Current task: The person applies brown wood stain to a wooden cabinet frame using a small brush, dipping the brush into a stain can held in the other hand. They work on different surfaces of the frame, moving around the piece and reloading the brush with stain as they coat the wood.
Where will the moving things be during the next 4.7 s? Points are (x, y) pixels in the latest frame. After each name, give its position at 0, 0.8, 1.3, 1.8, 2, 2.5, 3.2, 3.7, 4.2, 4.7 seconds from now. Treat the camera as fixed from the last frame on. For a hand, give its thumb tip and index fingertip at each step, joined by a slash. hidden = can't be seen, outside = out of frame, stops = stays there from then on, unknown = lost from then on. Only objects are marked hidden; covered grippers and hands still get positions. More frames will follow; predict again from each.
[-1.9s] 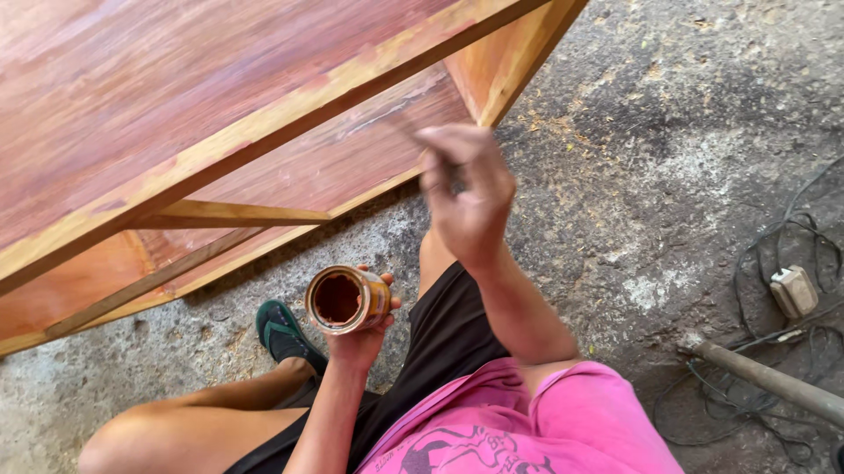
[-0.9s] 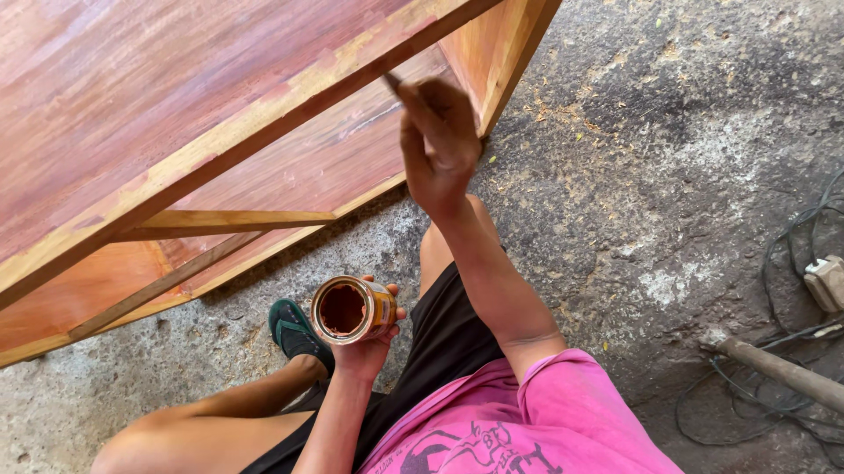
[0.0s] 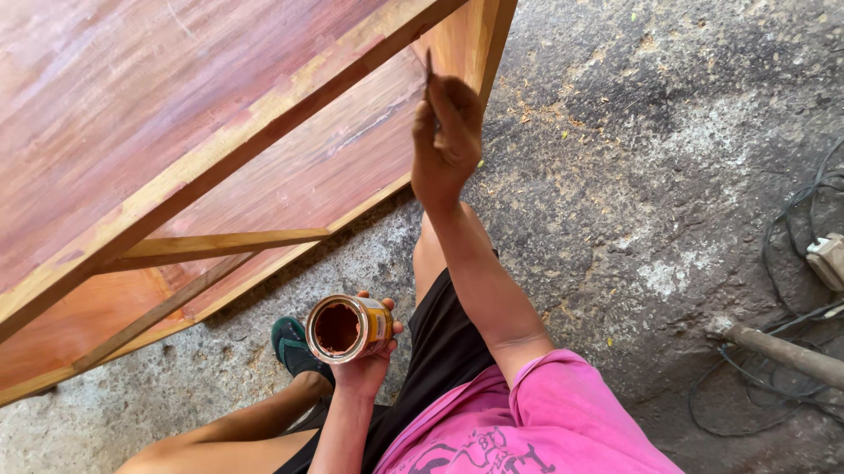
open yellow can of brown stain: (347, 328) (366, 323) (358, 327) (366, 315) (360, 317) (348, 331) (307, 343) (320, 327) (309, 328) (302, 325)
small knife-like applicator with dark handle: (430, 76) (364, 115) (352, 115) (294, 168) (299, 188) (243, 227) (227, 212) (239, 203) (230, 207) (205, 212)
left hand: (334, 315)/(366, 295) (350, 313)/(378, 292) (339, 318)/(372, 300) (353, 308)/(382, 294) (348, 307)/(378, 292) (324, 332)/(354, 304) (282, 336)/(312, 314) (298, 319)/(327, 301) (286, 319)/(313, 304) (281, 319)/(305, 300)
right hand: (422, 99)/(430, 73) (387, 136)/(372, 112) (374, 131)/(358, 112) (314, 187)/(283, 172) (319, 195)/(296, 184) (269, 225)/(237, 225) (259, 216)/(211, 218) (267, 213)/(224, 210) (250, 217)/(206, 219) (241, 216)/(185, 228)

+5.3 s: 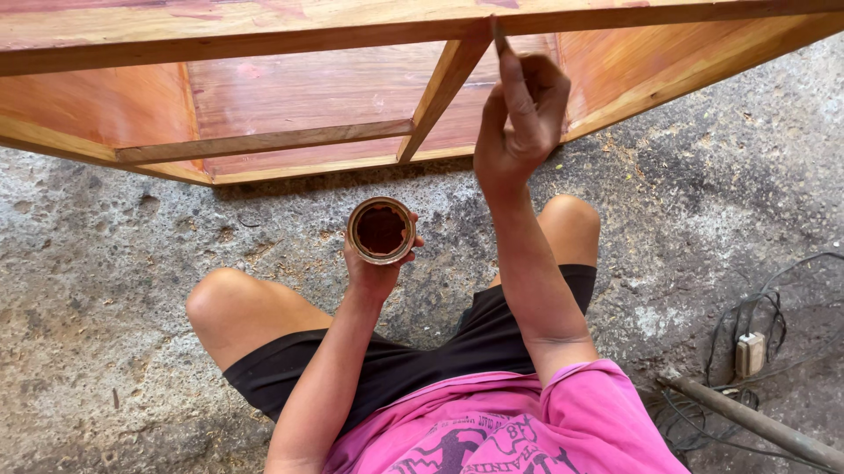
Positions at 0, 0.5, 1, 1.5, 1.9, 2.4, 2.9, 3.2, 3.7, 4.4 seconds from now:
open yellow can of brown stain: (381, 230) (383, 222) (383, 204) (359, 204) (356, 204) (346, 208) (336, 211) (333, 213) (330, 210) (322, 213)
small knife-like applicator with dark handle: (504, 50) (534, 57) (364, 102) (324, 49) (328, 57) (306, 64) (308, 52) (303, 53) (299, 56) (254, 49)
left hand: (358, 216)/(394, 208) (356, 210)/(396, 202) (348, 201)/(385, 183) (324, 203)/(364, 182) (321, 205)/(360, 182) (314, 210)/(350, 187) (307, 211)/(343, 190) (302, 214)/(339, 193) (300, 211)/(335, 189) (296, 215)/(328, 193)
right hand: (491, 84)/(491, 56) (524, 92)/(535, 56) (394, 117)/(369, 102) (349, 70)/(309, 52) (359, 79)/(319, 59) (340, 92)/(291, 65) (329, 75)/(282, 57) (327, 78)/(283, 55) (332, 77)/(283, 56) (291, 87)/(244, 67)

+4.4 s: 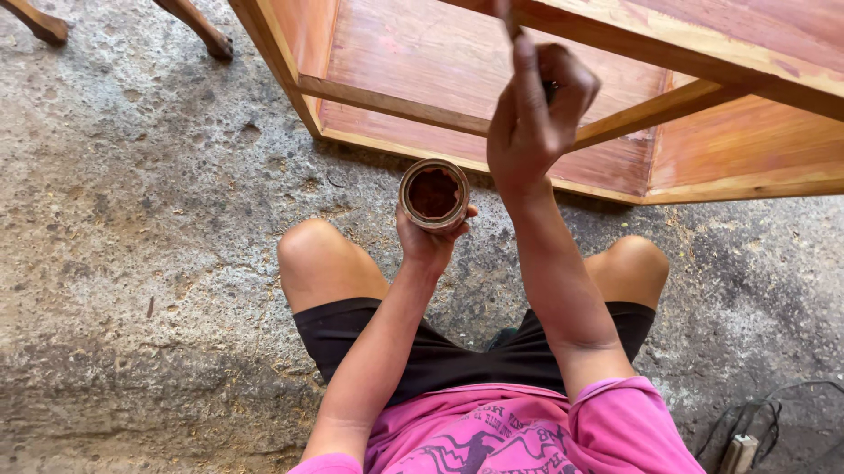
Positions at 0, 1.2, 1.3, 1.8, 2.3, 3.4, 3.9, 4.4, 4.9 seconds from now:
open yellow can of brown stain: (434, 195) (456, 182) (455, 182) (458, 180) (477, 172) (428, 171) (434, 159) (428, 151) (428, 154)
small knife-like applicator with dark handle: (514, 32) (728, 106) (716, 105) (675, 108) (507, 104) (349, 27) outside outside outside
left hand: (409, 188)/(448, 178) (430, 171)/(470, 168) (430, 173)/(470, 169) (430, 173)/(468, 165) (440, 171)/(478, 161) (387, 179)/(408, 153) (395, 169)/(422, 147) (390, 164)/(416, 143) (390, 164)/(415, 142)
right hand: (512, 74)/(511, 44) (726, 132)/(751, 100) (716, 126)/(740, 96) (664, 137)/(695, 105) (533, 123)/(526, 115) (393, 64)/(355, 28) (394, 8)/outside (399, 20)/outside (386, 8)/outside

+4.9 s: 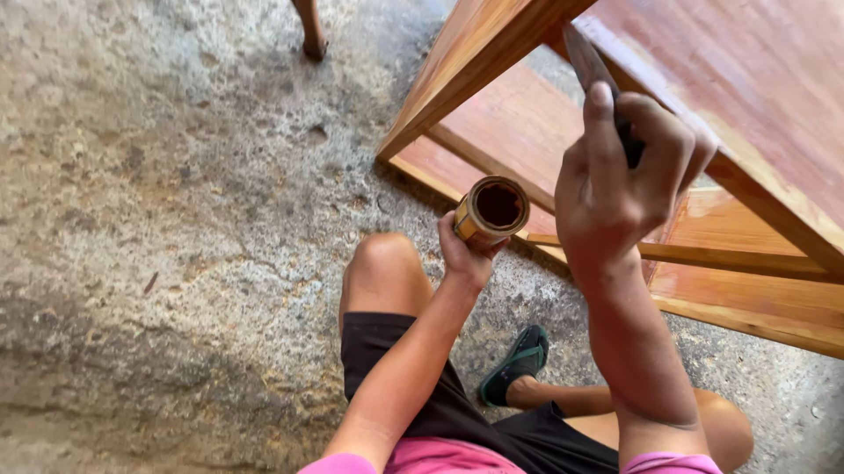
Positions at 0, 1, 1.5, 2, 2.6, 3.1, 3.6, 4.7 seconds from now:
open yellow can of brown stain: (492, 213) (487, 216) (480, 219) (511, 258) (529, 279) (507, 289) hidden (612, 352)
small knife-like applicator with dark handle: (599, 82) (508, 132) (556, 237) (574, 297) (592, 324) (594, 342) hidden (574, 307)
left hand: (452, 211)/(481, 199) (459, 213)/(487, 197) (445, 210)/(469, 201) (479, 228)/(503, 223) (524, 260)/(543, 267) (509, 277)/(521, 277) (571, 329)/(572, 326) (625, 320)/(624, 319)
right hand: (586, 117)/(577, 92) (526, 162)/(513, 126) (559, 249)/(562, 228) (580, 330)/(578, 297) (561, 344)/(626, 296) (567, 355)/(625, 304) (557, 323)/(568, 308) (582, 323)/(573, 301)

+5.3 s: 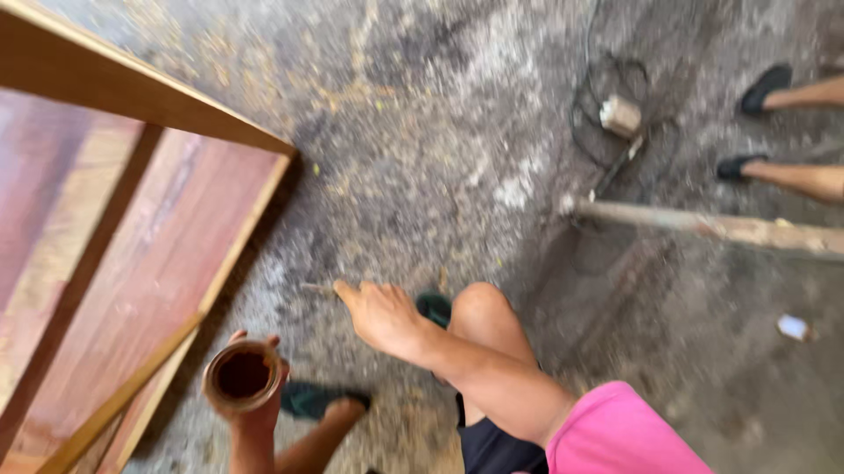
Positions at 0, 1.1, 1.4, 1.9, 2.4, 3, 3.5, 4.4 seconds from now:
open yellow can of brown stain: (244, 378) (527, 340) (656, 121) outside hidden hidden hidden hidden
small knife-like applicator with dark handle: (330, 287) outside outside hidden hidden hidden hidden hidden
left hand: (209, 359)/(242, 332) (430, 320)/(481, 288) (554, 78)/(607, 79) unknown
right hand: (360, 307)/(338, 277) outside outside unknown

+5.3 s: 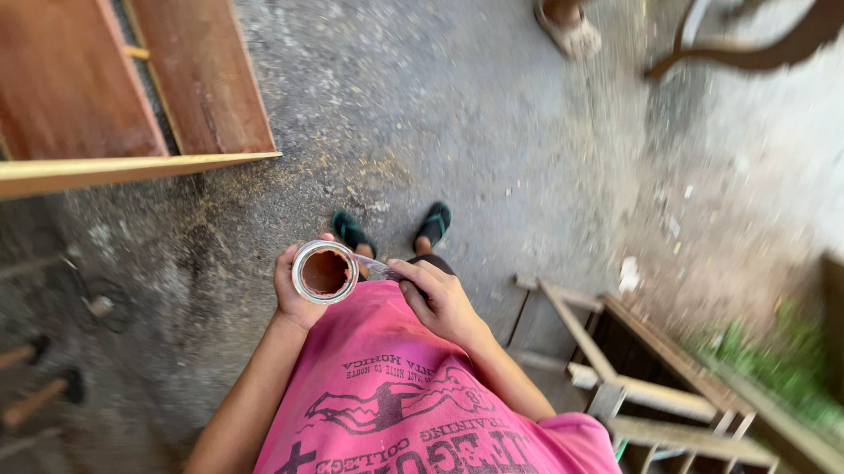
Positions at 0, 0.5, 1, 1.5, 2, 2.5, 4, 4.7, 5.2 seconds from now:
open yellow can of brown stain: (324, 271) (260, 311) (255, 306) (327, 291) (346, 279) (390, 278) (379, 286) (259, 381) (203, 441)
small knife-like applicator with dark handle: (382, 269) (269, 311) (292, 295) (396, 268) (420, 265) (445, 274) (461, 303) (331, 302) (167, 393)
left hand: (293, 246)/(331, 238) (220, 297)/(254, 278) (237, 287)/(275, 274) (311, 255)/(352, 256) (349, 243)/(382, 244) (378, 235)/(418, 246) (342, 252)/(377, 248) (222, 369)/(243, 347) (162, 438)/(180, 399)
right hand: (403, 286)/(394, 262) (285, 320)/(268, 302) (304, 312)/(301, 294) (398, 285)/(399, 274) (415, 282)/(420, 275) (436, 289)/(450, 292) (473, 320)/(468, 301) (341, 315)/(336, 313) (175, 393)/(180, 391)

